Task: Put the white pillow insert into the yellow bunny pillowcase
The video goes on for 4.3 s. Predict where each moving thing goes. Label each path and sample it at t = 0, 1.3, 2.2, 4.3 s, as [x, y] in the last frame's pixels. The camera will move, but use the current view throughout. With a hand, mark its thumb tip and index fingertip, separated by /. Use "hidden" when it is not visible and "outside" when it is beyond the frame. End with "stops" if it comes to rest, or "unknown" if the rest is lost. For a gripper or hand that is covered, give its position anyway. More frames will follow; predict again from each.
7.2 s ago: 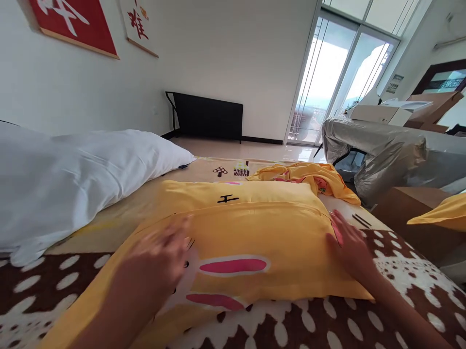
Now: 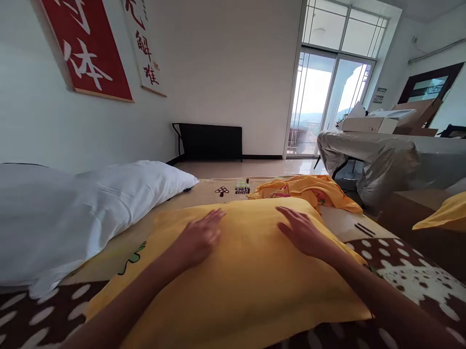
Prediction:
stuffed yellow bunny pillow: [237, 271] [240, 250] [242, 249] [239, 254]
left hand: [213, 230]/[218, 214] [248, 196]/[244, 196] [249, 210]/[245, 215] [187, 206]/[182, 201]
right hand: [284, 224]/[281, 210] [260, 198]/[257, 197] [256, 209]/[256, 215] [302, 201]/[299, 201]

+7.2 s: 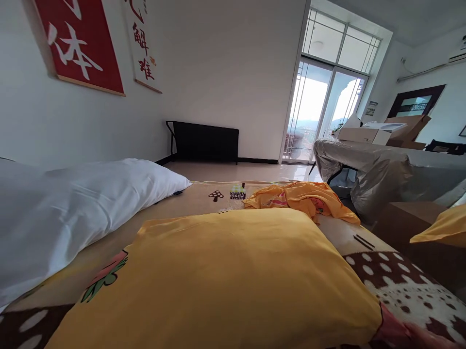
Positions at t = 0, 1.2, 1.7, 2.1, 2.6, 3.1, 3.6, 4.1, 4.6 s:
stuffed yellow bunny pillow: hidden [236, 265] [230, 265] [239, 264] [235, 270] [229, 280] [233, 284] [236, 285] [237, 285]

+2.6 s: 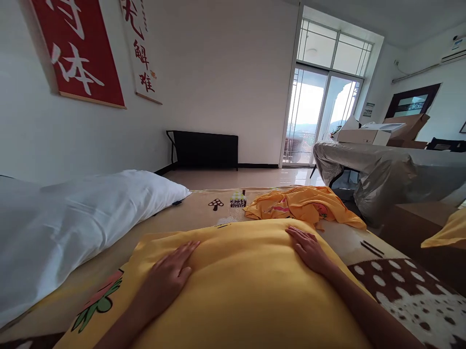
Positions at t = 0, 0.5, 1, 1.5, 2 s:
stuffed yellow bunny pillow: [237, 286] [230, 297] [234, 303] [237, 304] [239, 303]
left hand: [186, 265]/[196, 244] [107, 298]/[120, 282] [245, 274]/[252, 259] [242, 287]/[249, 268] [237, 285]/[245, 269]
right hand: [297, 244]/[287, 231] [346, 260]/[337, 248] [262, 272]/[251, 257] [261, 282]/[252, 268] [267, 278]/[258, 269]

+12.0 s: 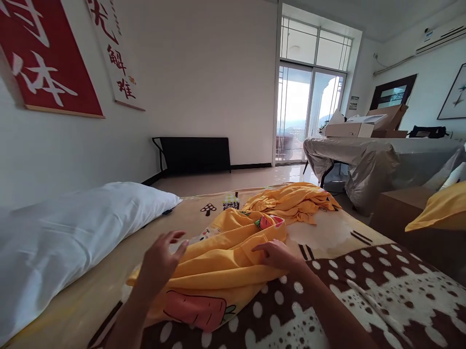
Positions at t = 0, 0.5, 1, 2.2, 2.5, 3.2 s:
left hand: [189, 242]/[185, 237] [248, 277]/[248, 279] [255, 262]/[247, 275] [248, 271]/[234, 282] [243, 265]/[237, 276] [265, 290]/[251, 277]
right hand: [266, 260]/[253, 254] [257, 249]/[256, 252] [251, 250]/[247, 248] [257, 296]/[261, 279] [256, 260]/[267, 261] [252, 270]/[261, 278]

